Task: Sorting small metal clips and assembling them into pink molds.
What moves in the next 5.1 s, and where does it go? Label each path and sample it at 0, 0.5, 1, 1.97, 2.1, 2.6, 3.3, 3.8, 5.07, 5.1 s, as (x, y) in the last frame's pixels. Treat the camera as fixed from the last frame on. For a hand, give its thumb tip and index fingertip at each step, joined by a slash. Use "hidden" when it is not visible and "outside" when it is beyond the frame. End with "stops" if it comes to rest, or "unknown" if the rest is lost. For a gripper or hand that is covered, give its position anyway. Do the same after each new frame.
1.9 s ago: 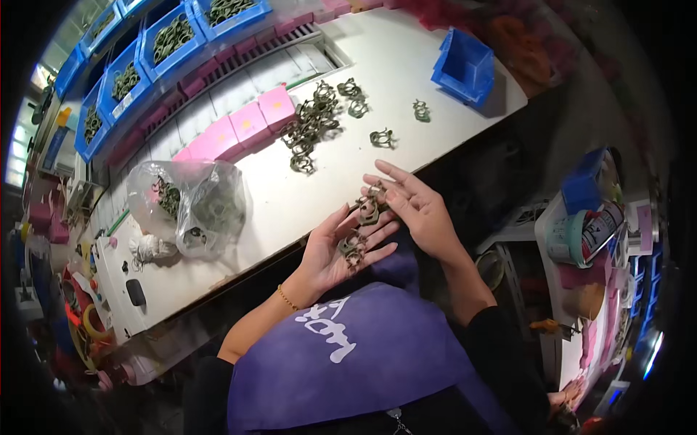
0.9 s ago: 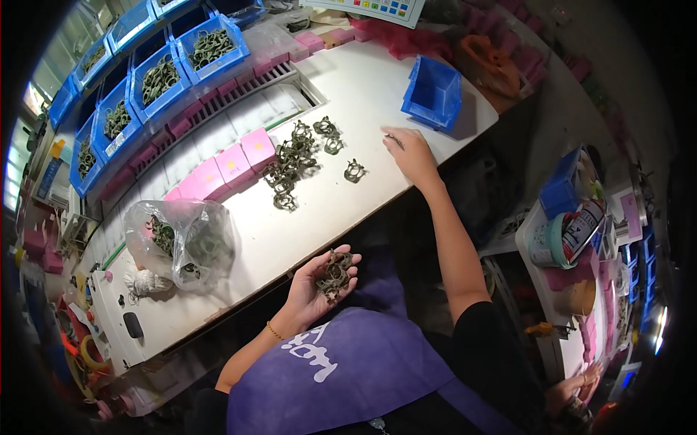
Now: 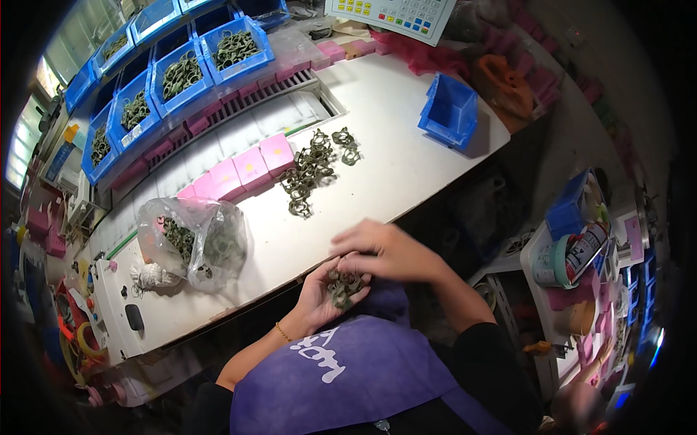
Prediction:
handful of green clips: (344, 286) (343, 297) (349, 293) (340, 296) (341, 297) (340, 295) (317, 302) (266, 331) (239, 324) (235, 323)
small green clip: (343, 138) (349, 128) (377, 177) hidden hidden hidden hidden hidden hidden hidden
small green clip: (351, 156) (351, 156) (351, 156) (351, 156) (351, 156) (367, 177) hidden hidden hidden hidden
left hand: (335, 257)/(355, 254) (342, 274)/(361, 275) (342, 268)/(365, 265) (335, 271)/(358, 271) (335, 271)/(358, 271) (333, 269)/(356, 266) (303, 277)/(322, 274) (241, 308)/(263, 301) (216, 313)/(221, 302) (213, 314)/(217, 302)
right hand: (346, 271)/(335, 256) (347, 126)/(346, 124) (388, 166)/(370, 164) (333, 123)/(328, 113) (355, 124)/(348, 110) (370, 172)/(358, 160) (323, 299)/(303, 283) (259, 323)/(238, 318) (266, 360)/(264, 347) (263, 359)/(261, 347)

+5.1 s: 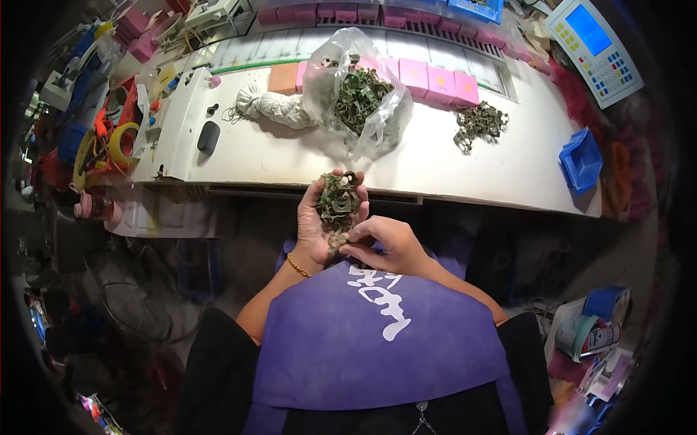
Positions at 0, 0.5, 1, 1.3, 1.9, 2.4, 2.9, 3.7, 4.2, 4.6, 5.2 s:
clear plastic bag of clips: (356, 98) (356, 98) (355, 78) (364, 88) (366, 84) (336, 99) stops
handful of green clips: (339, 201) (318, 83) (345, 70) (364, 83) hidden hidden hidden hidden hidden hidden hidden
bunch of green clips: (479, 124) (479, 124) (479, 124) (479, 124) (479, 124) (473, 126) (492, 139) (484, 143) stops
small green clip: hidden hidden hidden hidden hidden hidden (525, 153) (539, 169) (536, 175) (489, 219) hidden
left hand: (320, 179)/(336, 170) (290, 64)/(313, 54) (323, 54)/(331, 48) (336, 42)/(343, 40) (362, 29)/(366, 12) (310, 77)/(310, 69) (488, 158)/(490, 130) (444, 173)/(450, 158) (487, 209)/(491, 210) (492, 192)/(505, 206) (488, 189)/(502, 199)
right hand: (344, 253)/(354, 240) (347, 114)/(338, 96) (372, 100)/(370, 95) (407, 81)/(402, 67) (414, 70)/(414, 55) (481, 126)/(479, 98) (528, 156)/(532, 143) (539, 180)/(547, 165) (531, 181)/(537, 172) (522, 177)/(532, 156) (530, 185)/(533, 181)

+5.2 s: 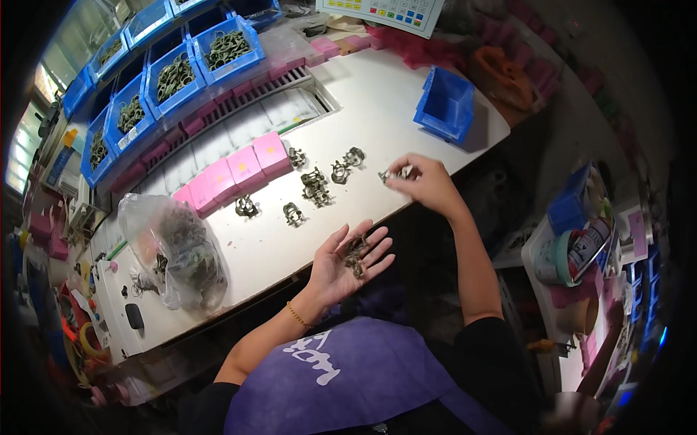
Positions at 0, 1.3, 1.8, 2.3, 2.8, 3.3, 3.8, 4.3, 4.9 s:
bunch of green clips: (316, 186) (349, 280) (342, 278) (333, 296) (326, 292) (324, 291) (325, 288) (327, 291) (326, 301)
small green clip: (296, 158) (296, 158) (296, 158) (296, 158) (297, 159) (305, 141) (307, 146) (317, 253) hidden
left hand: (346, 225)/(368, 223) (349, 253)/(367, 251) (340, 248)/(362, 244) (329, 271)/(352, 267) (322, 267)/(343, 264) (320, 266)/(341, 263) (321, 266)/(340, 263) (323, 266)/(343, 263) (324, 275)/(347, 271)
right hand: (393, 184)/(396, 176) (341, 184)/(337, 153) (360, 201)/(360, 187) (314, 180)/(310, 160) (311, 169)/(298, 149) (321, 158)/(304, 142) (321, 154)/(308, 147) (340, 254)/(324, 248) (319, 208)/(303, 188)

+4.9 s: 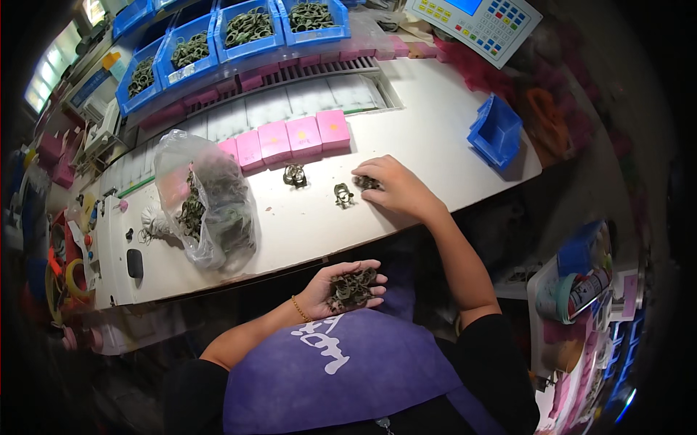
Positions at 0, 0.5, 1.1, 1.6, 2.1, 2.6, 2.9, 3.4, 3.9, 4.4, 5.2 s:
bunch of green clips: (352, 288) (350, 281) (344, 286) (334, 279) (300, 270) (267, 281) (231, 289) (140, 189) (124, 204) (163, 207) (199, 195)
small green clip: (344, 196) (344, 196) (344, 196) (344, 196) (336, 176) hidden hidden hidden hidden hidden hidden
small green clip cluster: (294, 175) (294, 175) (294, 175) (294, 175) (294, 175) (301, 176) (313, 179) (287, 168) (174, 183) hidden hidden
left hand: (356, 262)/(378, 263) (350, 251)/(376, 249) (341, 255)/(364, 257) (328, 255)/(350, 249) (293, 246)/(313, 234) (260, 252)/(283, 235) (217, 257)/(247, 233) (130, 172)/(141, 144) (115, 188)/(121, 162) (155, 186)/(168, 168) (191, 182)/(173, 157)
right hand: (365, 196)/(354, 173) (396, 239)/(385, 192) (366, 288)/(348, 266) (360, 247)/(354, 218) (332, 180)/(327, 162) (297, 181)/(305, 168) (307, 177)/(317, 170) (287, 155)/(280, 158) (168, 173)/(173, 175) (220, 240)/(225, 225) (230, 231)/(211, 222)

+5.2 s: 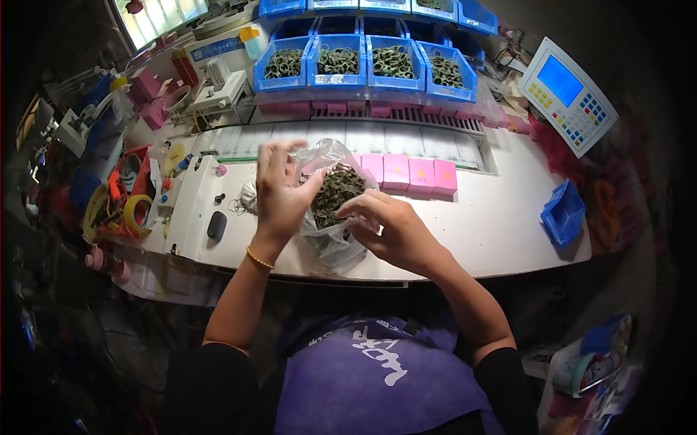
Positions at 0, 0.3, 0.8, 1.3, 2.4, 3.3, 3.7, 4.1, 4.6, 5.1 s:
clear plastic bag of clips: (335, 204) (357, 210) (463, 236) (502, 263) (605, 209) hidden hidden hidden hidden hidden
empty blue plastic bin: (563, 214) (563, 214) (563, 214) (563, 214) (557, 221) (516, 113) (496, 101) (488, 84) (493, 88) (493, 88)
left hand: (325, 176)/(315, 149) (322, 141)/(322, 146) (446, 188)/(448, 140) (490, 190)/(504, 183) (531, 223)/(527, 215) (499, 142)/(482, 127) (481, 133)/(463, 114) (469, 137)/(455, 117) (442, 225)/(440, 220) (358, 352)/(356, 351)
right hand: (353, 231)/(343, 217) (346, 172)/(347, 126) (447, 165)/(458, 119) (515, 214)/(503, 216) (620, 205)/(614, 205) (522, 148)/(521, 149) (503, 139)/(507, 133) (494, 122)/(499, 120) (507, 186)/(506, 184) (460, 258)/(451, 251)

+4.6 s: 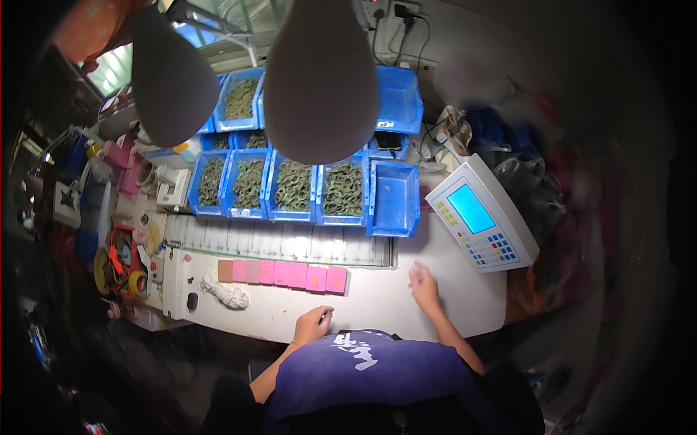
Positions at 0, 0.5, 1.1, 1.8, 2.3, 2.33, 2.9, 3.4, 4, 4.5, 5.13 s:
pink mold block: (337, 279) (337, 279) (337, 279) (337, 279) (337, 279) (337, 279) (339, 278) (344, 291) (321, 326) (302, 341) (302, 342)
white drawer: hidden hidden hidden hidden hidden hidden (265, 333) (262, 334) (251, 346) stops
left hand: (331, 314)/(331, 309) (297, 368)/(297, 367) (291, 357)/(287, 352) (282, 339)/(279, 335) (265, 322)/(264, 318) (263, 323)/(262, 319) (276, 344)/(274, 330) (279, 345)/(276, 338) (283, 348)/(282, 344) (312, 343)/(308, 326) (309, 342)/(308, 327)
right hand: (411, 272)/(415, 265) (353, 328)/(348, 322) (357, 342)/(354, 336) (360, 334)/(351, 327) (366, 303)/(365, 298) (366, 301)/(367, 294) (339, 284)/(357, 252) (341, 293)/(371, 267) (330, 320)/(334, 316) (307, 349)/(315, 332) (308, 349)/(313, 336)

